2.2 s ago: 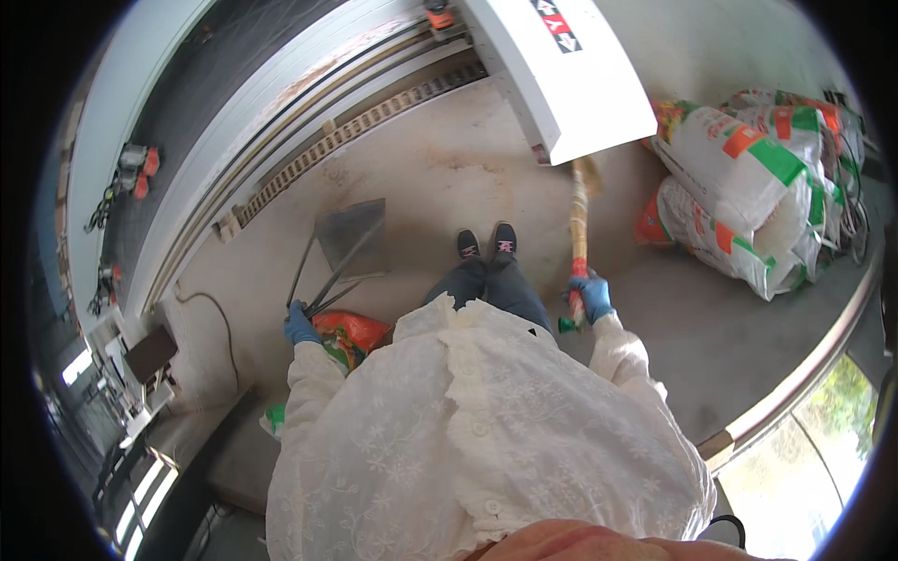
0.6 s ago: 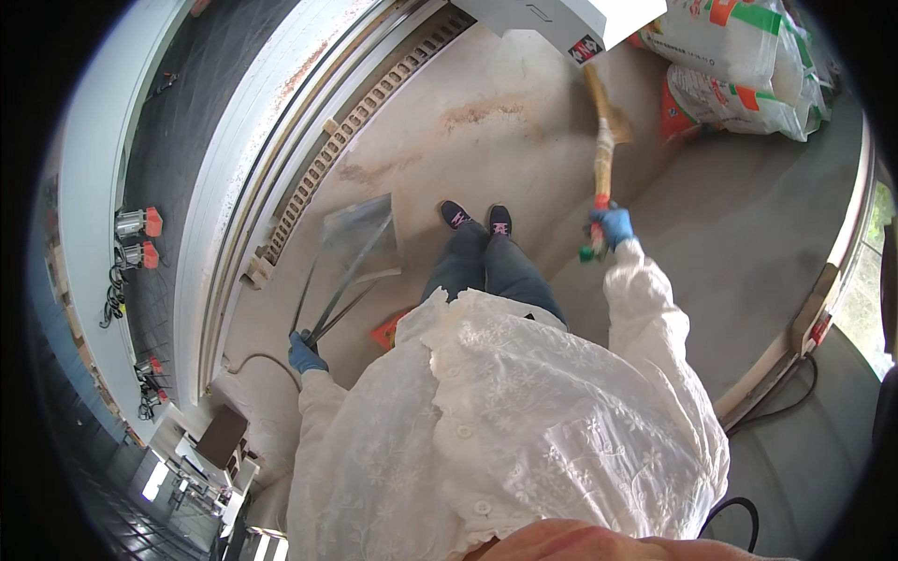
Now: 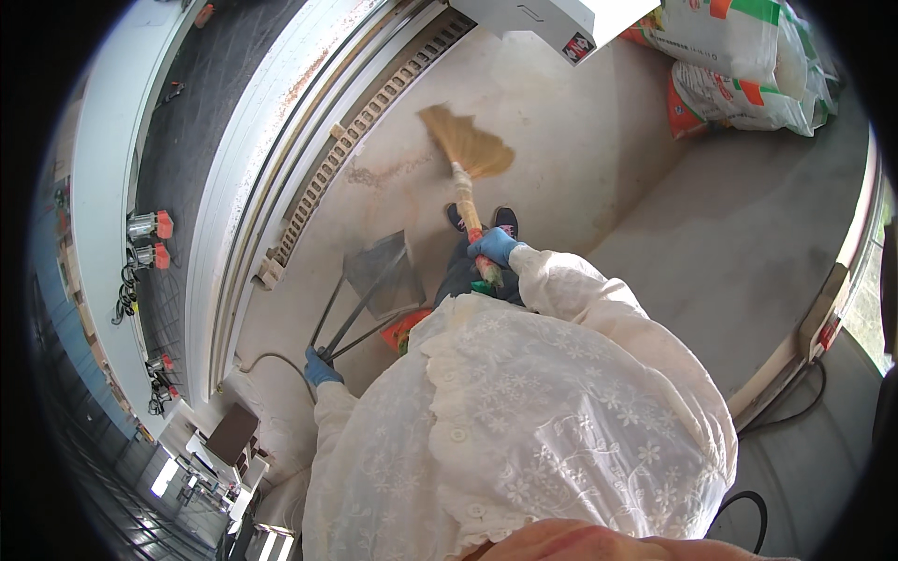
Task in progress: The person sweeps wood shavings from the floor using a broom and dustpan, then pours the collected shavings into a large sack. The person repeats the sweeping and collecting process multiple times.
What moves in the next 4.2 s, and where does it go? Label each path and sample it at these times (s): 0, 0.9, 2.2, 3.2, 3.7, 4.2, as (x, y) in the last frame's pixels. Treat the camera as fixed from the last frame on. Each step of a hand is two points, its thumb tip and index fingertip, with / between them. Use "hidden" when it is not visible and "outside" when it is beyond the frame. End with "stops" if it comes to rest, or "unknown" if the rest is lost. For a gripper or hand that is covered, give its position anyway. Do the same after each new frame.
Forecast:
straw broom: (464, 189) (583, 227) (493, 149) (357, 248) (365, 266) (332, 256)
long-handled metal dustpan: (377, 283) (345, 270) (340, 256) (296, 299) (297, 297) (303, 324)
left hand: (306, 346)/(314, 348) (273, 334)/(283, 340) (290, 322)/(285, 318) (280, 337)/(277, 334) (283, 346)/(278, 340) (295, 388)/(290, 380)
right hand: (468, 253)/(474, 250) (568, 266)/(569, 266) (470, 195)/(479, 187) (396, 300)/(406, 291) (424, 352)/(422, 328) (395, 303)/(386, 285)

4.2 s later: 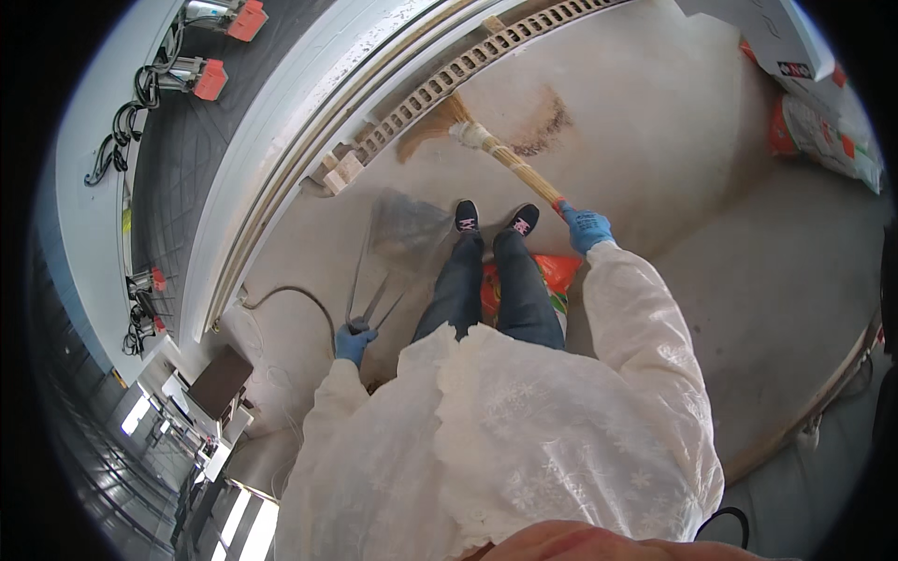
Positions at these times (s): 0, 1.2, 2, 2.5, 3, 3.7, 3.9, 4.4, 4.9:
straw broom: (494, 149) (517, 197) (446, 207) (486, 218) (392, 273) (486, 218) (448, 235) (330, 319) (262, 336)
long-handled metal dustpan: (403, 238) (386, 236) (365, 288) (352, 260) (338, 327) (372, 299) (365, 295) (335, 354) (330, 381)
left hand: (373, 331)/(361, 320) (358, 365)/(343, 351) (323, 359)/(315, 352) (311, 384)/(300, 368) (302, 404)/(301, 405) (333, 410)/(333, 409) (341, 425)/(338, 421) (335, 413)/(336, 413) (347, 434)/(345, 436)
right hand: (576, 226)/(565, 202) (605, 317)/(598, 282) (497, 242)/(491, 245) (547, 316)/(542, 299) (446, 286)/(444, 284) (570, 305)/(564, 311) (533, 321)/(532, 313) (392, 359)/(399, 351) (287, 344)/(292, 341)

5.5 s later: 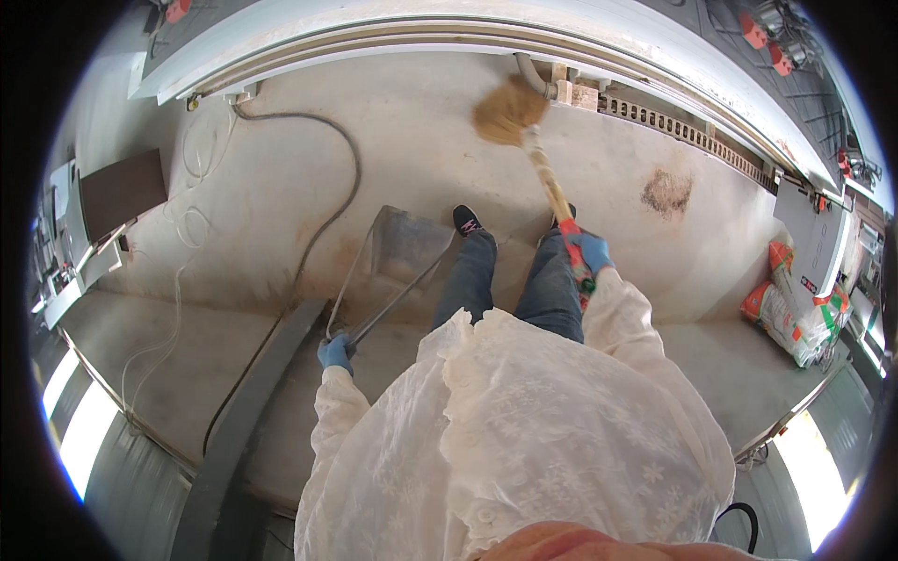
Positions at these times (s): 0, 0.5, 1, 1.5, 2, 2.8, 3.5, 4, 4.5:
straw broom: (542, 168) (626, 244) (522, 224) (666, 243) (699, 256) (732, 305) (761, 227) (734, 191) (718, 215)
long-handled metal dustpan: (404, 252) (377, 223) (413, 243) (481, 226) (565, 197) (656, 202) (682, 185) stops
left hand: (345, 334)/(337, 331) (323, 316)/(316, 314) (317, 338)/(320, 338) (368, 308)/(360, 301) (484, 230)/(470, 225) (625, 200)/(616, 191) (670, 201)/(659, 199) (681, 192)/(671, 193) (679, 191)/(667, 190)
right hand: (570, 236)/(569, 236) (627, 319)/(624, 306) (558, 278)/(554, 266) (676, 308)/(675, 296) (689, 336)/(690, 320) (705, 339)/(699, 337) (742, 220)/(740, 218) (716, 207)/(715, 206) (709, 285)/(709, 282)

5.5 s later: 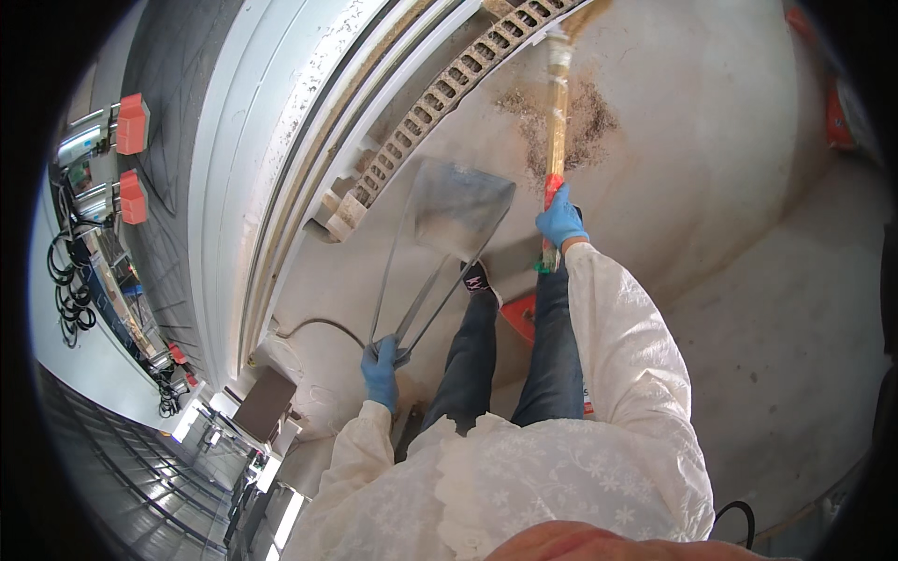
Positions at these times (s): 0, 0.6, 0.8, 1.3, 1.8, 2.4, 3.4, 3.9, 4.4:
straw broom: (558, 98) (484, 135) (488, 143) (532, 149) (570, 157) (594, 155) (597, 100) (543, 160) (566, 248)
long-handled metal dustpan: (456, 216) (437, 241) (435, 241) (438, 254) (443, 257) (462, 248) (450, 241) (427, 275) (387, 309)
left hand: (389, 340)/(391, 338) (381, 356)/(384, 356) (384, 357)/(387, 358) (382, 360)/(388, 360) (388, 358)/(394, 358) (399, 352)/(403, 352) (393, 357)/(395, 356) (378, 372)/(383, 371) (352, 382)/(361, 381)
right hand: (548, 213)/(566, 187) (540, 211)/(543, 196) (562, 212)/(560, 191) (653, 203)/(648, 190) (710, 270)/(702, 232) (705, 298)/(705, 263) (578, 234)/(602, 196) (613, 276)/(618, 247) (673, 401)/(677, 359)

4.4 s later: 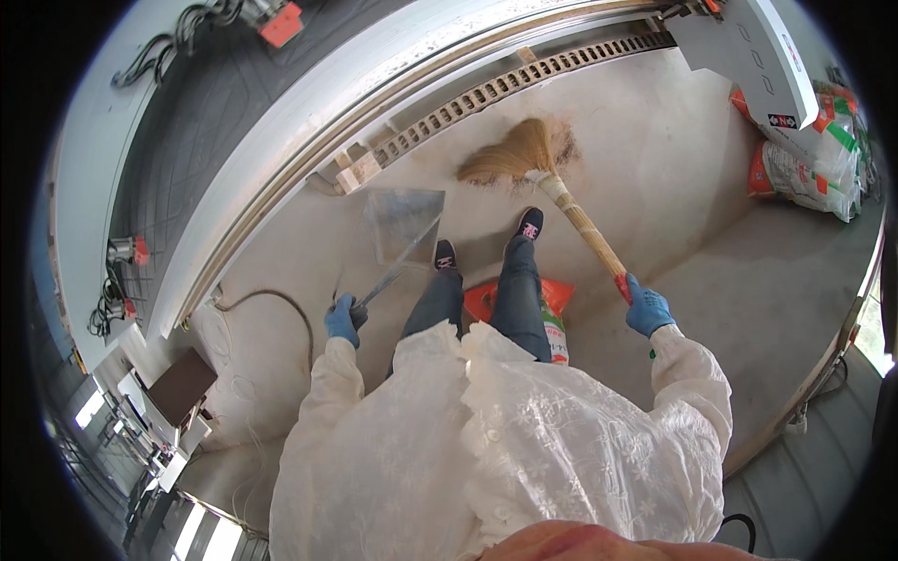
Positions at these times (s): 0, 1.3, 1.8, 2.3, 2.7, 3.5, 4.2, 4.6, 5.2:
straw broom: (558, 194) (606, 203) (640, 159) (561, 169) (565, 203) (596, 194) (538, 227) (541, 225) (466, 229)
long-handled metal dustpan: (403, 230) (413, 230) (459, 209) (433, 222) (419, 213) (451, 189) (447, 184) (446, 187) (447, 192)
left hand: (347, 296)/(353, 301) (347, 300)/(351, 304) (367, 278)/(370, 284) (368, 269)/(367, 276) (366, 265)/(363, 270) (407, 216)/(396, 226) (428, 203)/(413, 208) (429, 199)/(414, 205) (413, 205)/(401, 207)
right hand: (636, 307)/(633, 276) (659, 314)/(654, 285) (620, 211)/(620, 204) (566, 256)/(569, 244) (609, 300)/(611, 279) (565, 266)/(573, 259) (536, 341)/(555, 315) (507, 306)/(515, 295) (510, 298)/(503, 298)

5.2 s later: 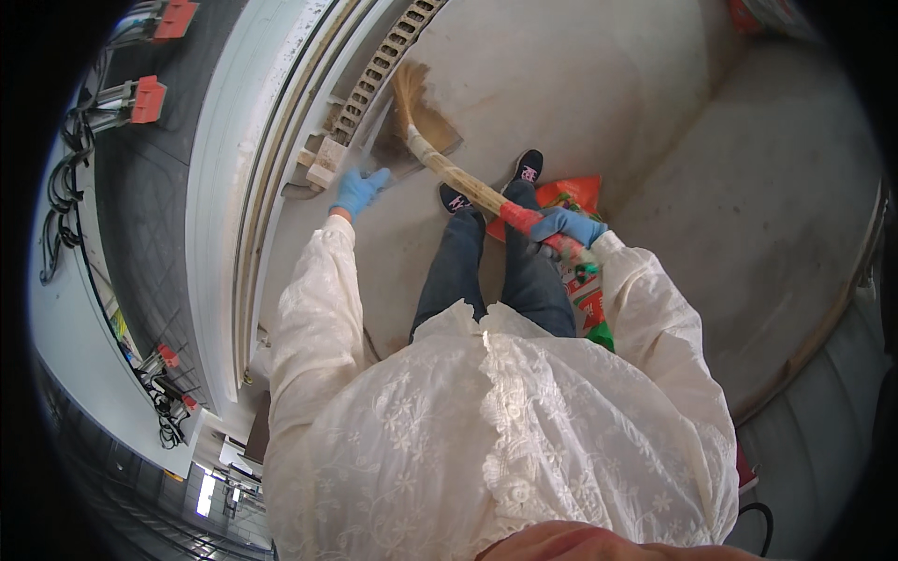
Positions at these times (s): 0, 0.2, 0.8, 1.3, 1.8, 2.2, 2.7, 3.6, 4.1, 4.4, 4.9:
straw broom: (452, 174) (450, 176) (517, 123) (486, 122) (536, 159) (541, 132) (414, 249) (429, 231) (440, 315) (486, 341) (483, 358)
long-handled metal dustpan: (417, 140) (415, 138) (390, 166) (395, 196) (392, 188) (382, 191) (374, 202) (366, 235) (371, 251) (391, 301) (475, 460)
left hand: (387, 172)/(378, 179) (386, 171)/(375, 183) (378, 212)/(371, 215) (363, 241)/(360, 248) (368, 237)/(363, 245) (373, 230)/(362, 236) (352, 229)/(345, 234) (338, 258)/(333, 264) (348, 275)/(341, 271) (353, 330)/(346, 314) (476, 485)/(481, 471)
right hand: (534, 231)/(526, 232) (563, 237)/(550, 235) (564, 243)/(574, 204) (534, 208)/(538, 194) (609, 295)/(612, 254) (533, 222)/(537, 206) (483, 319)/(477, 307) (449, 311)/(449, 296) (482, 378)/(474, 362) (487, 397)/(485, 381) (464, 386)/(462, 380)

